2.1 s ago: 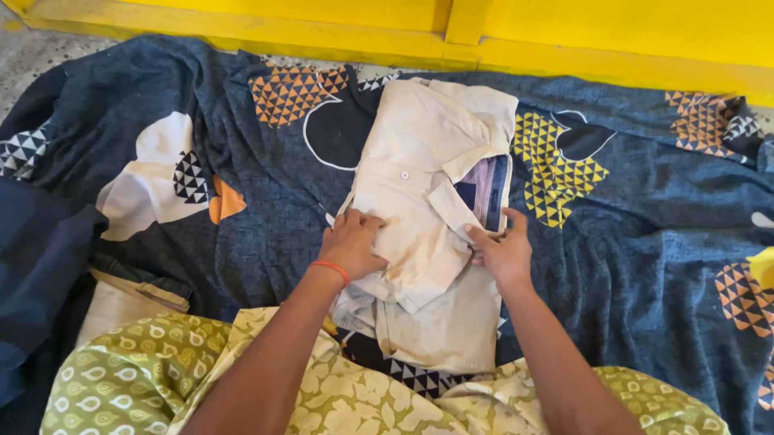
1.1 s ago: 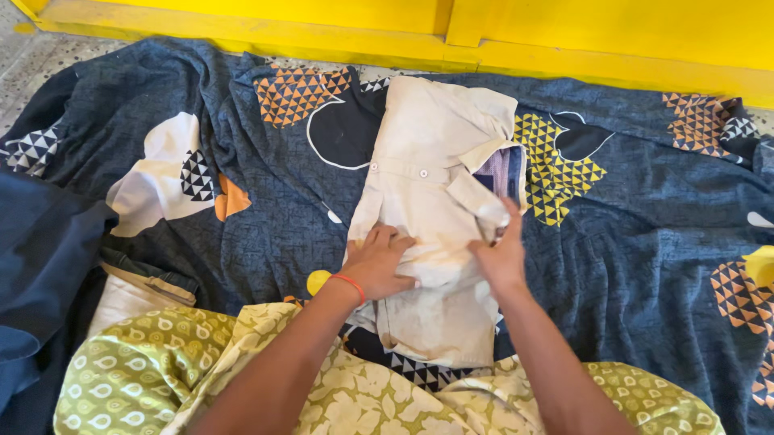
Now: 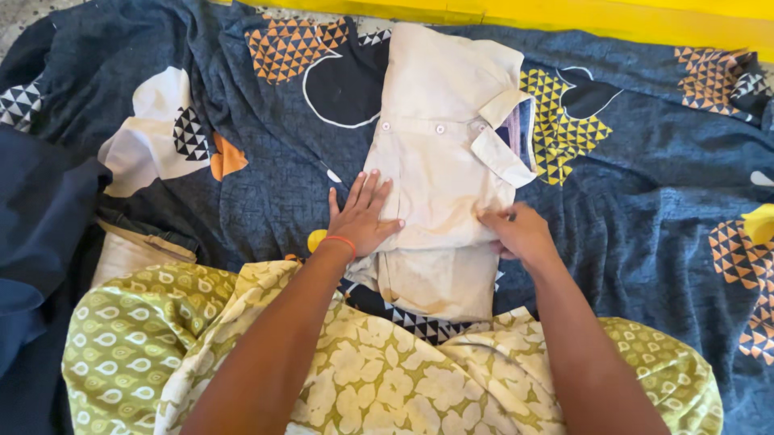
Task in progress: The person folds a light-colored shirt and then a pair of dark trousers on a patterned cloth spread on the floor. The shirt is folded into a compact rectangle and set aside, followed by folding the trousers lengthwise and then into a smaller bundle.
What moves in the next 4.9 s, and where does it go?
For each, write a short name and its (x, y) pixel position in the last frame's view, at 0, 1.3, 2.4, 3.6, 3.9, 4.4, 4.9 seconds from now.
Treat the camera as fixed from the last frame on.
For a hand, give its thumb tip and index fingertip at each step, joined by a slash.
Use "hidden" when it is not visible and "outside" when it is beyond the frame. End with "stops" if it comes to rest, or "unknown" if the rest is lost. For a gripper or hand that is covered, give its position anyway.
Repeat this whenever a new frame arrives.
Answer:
cream button-up shirt: (441, 172) (440, 177) (451, 176) (462, 115) (452, 140) (462, 151) (465, 147)
left hand: (402, 225)/(388, 182) (398, 228)/(385, 182) (392, 212)/(388, 207) (406, 151)/(396, 130) (388, 206)/(370, 189) (427, 102)/(396, 89) (437, 82)/(438, 77)
right hand: (484, 217)/(498, 220) (460, 235)/(468, 213) (491, 208)/(495, 210) (523, 168)/(529, 147) (505, 217)/(532, 190) (504, 93)/(544, 82) (513, 104)/(521, 99)

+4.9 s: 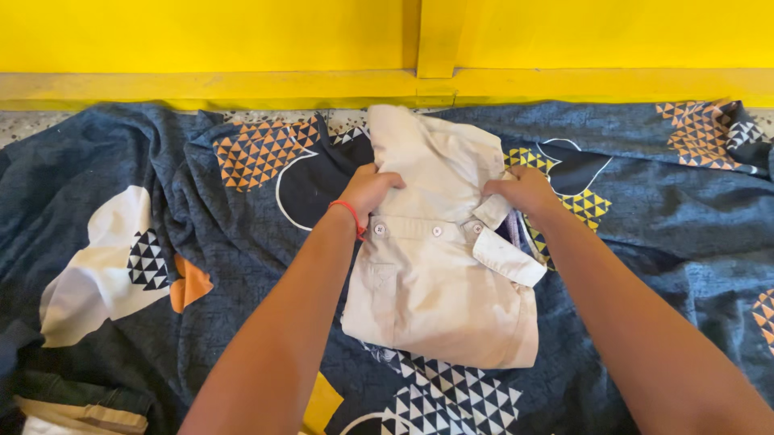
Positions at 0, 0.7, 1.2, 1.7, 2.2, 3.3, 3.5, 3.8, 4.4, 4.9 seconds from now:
cream button-up shirt: (441, 242) (444, 272) (454, 322) (447, 314) (446, 304) (438, 302) (435, 297) (435, 301) (438, 302) (447, 298)
left hand: (401, 182)/(402, 174) (397, 213)/(391, 181) (358, 280)/(363, 247) (381, 229)/(388, 221) (360, 228)/(345, 220) (414, 270)/(394, 229) (419, 290)/(395, 246) (420, 296)/(398, 250) (368, 217)/(368, 232) (341, 212)/(384, 212)
right hand: (485, 192)/(493, 182) (524, 223)/(504, 200) (508, 249)/(502, 251) (523, 240)/(503, 225) (509, 239)/(499, 236) (440, 306)/(449, 256) (438, 304)/(448, 254) (439, 306)/(445, 259) (511, 247)/(512, 262) (580, 226)/(540, 217)

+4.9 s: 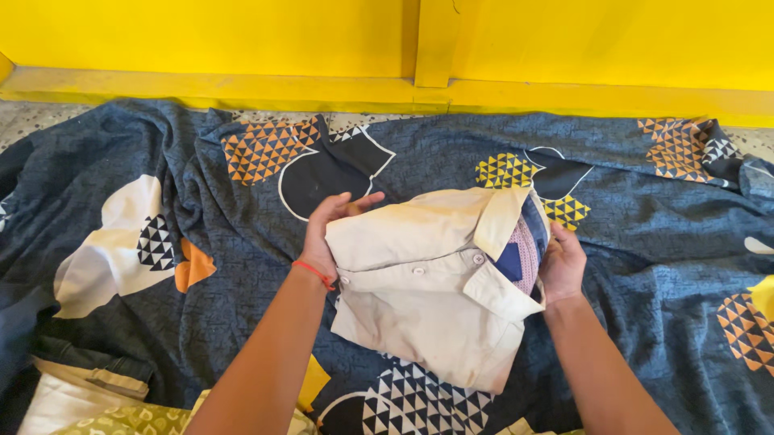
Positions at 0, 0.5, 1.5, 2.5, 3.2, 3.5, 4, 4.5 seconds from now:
cream button-up shirt: (433, 280) (429, 286) (424, 261) (412, 274) (412, 302) (419, 267) (423, 287) (427, 274)
left hand: (342, 196)/(381, 200) (354, 222)/(343, 200) (360, 160)/(332, 130) (351, 243)/(378, 225) (346, 238)/(352, 234) (357, 197)/(349, 167) (381, 242)/(376, 229) (369, 196)/(385, 202)
right hand: (557, 222)/(522, 213) (514, 222)/(486, 234) (507, 212)/(486, 217) (501, 245)/(469, 251) (459, 269)/(453, 256) (483, 258)/(476, 229) (482, 201)/(464, 223) (466, 210)/(460, 208)

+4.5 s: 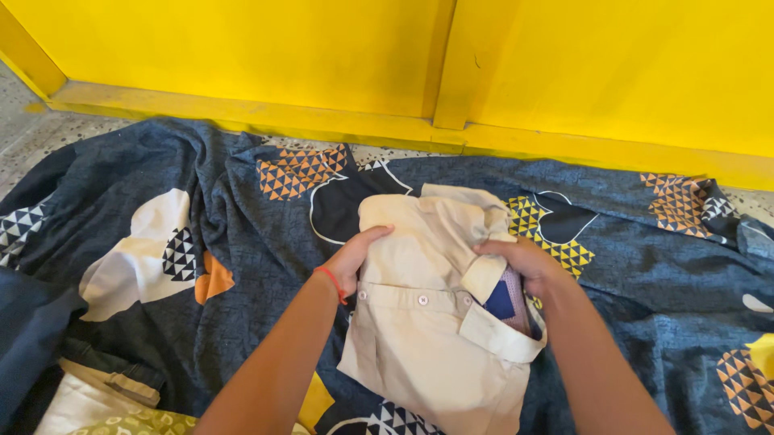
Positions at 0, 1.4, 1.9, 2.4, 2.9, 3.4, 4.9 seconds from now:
cream button-up shirt: (438, 308) (438, 283) (424, 362) (428, 318) (434, 246) (416, 316) (417, 263)
left hand: (389, 228)/(403, 234) (369, 320)/(375, 285) (369, 411)/(386, 378) (375, 320)/(366, 307) (368, 284)/(353, 224) (301, 404)/(343, 395) (383, 173)/(380, 168)
right hand: (481, 249)/(475, 246) (490, 339)/(489, 306) outside/(472, 352) (487, 350)/(492, 333) (493, 307)/(517, 252) outside/(484, 421) (387, 220)/(394, 193)

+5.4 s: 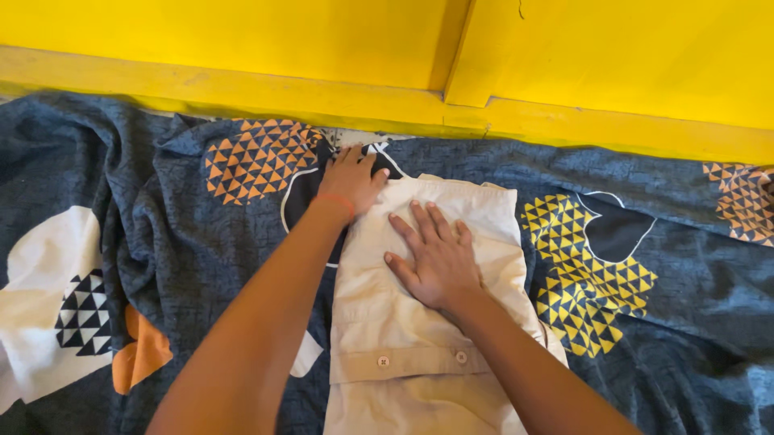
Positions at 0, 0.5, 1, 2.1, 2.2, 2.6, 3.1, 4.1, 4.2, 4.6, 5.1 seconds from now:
cream button-up shirt: (433, 314) (438, 328) (452, 325) (448, 329) (449, 340) (444, 385) (440, 401) (444, 369) (439, 349) (438, 352) (433, 349)
left hand: (385, 176)/(372, 151) (388, 224)/(371, 186) (390, 225)/(359, 182) (372, 254)/(388, 247) (375, 296)/(387, 290) (344, 373)/(381, 359) outside/(392, 420) outside outside (330, 426)/(328, 422) outside/(302, 405)
right hand: (390, 259)/(396, 217) (395, 261)/(403, 221) (490, 234)/(517, 224) (521, 268)/(518, 244) (529, 285)/(521, 261) (541, 412)/(486, 372) outside/(503, 419) (551, 434)/(529, 416) (550, 411)/(531, 403) outside (517, 430)/(562, 389)

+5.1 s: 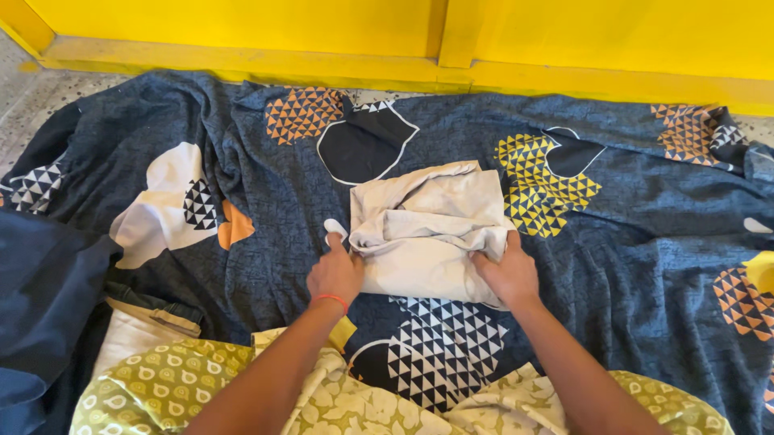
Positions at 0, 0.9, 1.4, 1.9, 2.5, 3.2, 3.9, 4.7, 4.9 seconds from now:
cream button-up shirt: (428, 236) (437, 237) (458, 218) (465, 230) (450, 275) (457, 259) (463, 250) stops
left hand: (359, 256)/(336, 237) (371, 244)/(370, 226) (387, 232)/(387, 217) (408, 255)/(400, 247) (406, 262)/(373, 249) (382, 201)/(366, 176) (364, 143)/(357, 119) (368, 97)/(354, 74) (390, 118)/(389, 98)
right hand: (474, 255)/(508, 236) (470, 224)/(489, 207) (491, 214)/(498, 189) (435, 260)/(430, 216) (495, 233)/(514, 211) (509, 231)/(535, 223) (462, 164)/(472, 129) (467, 158)/(479, 97) (467, 158)/(480, 96)

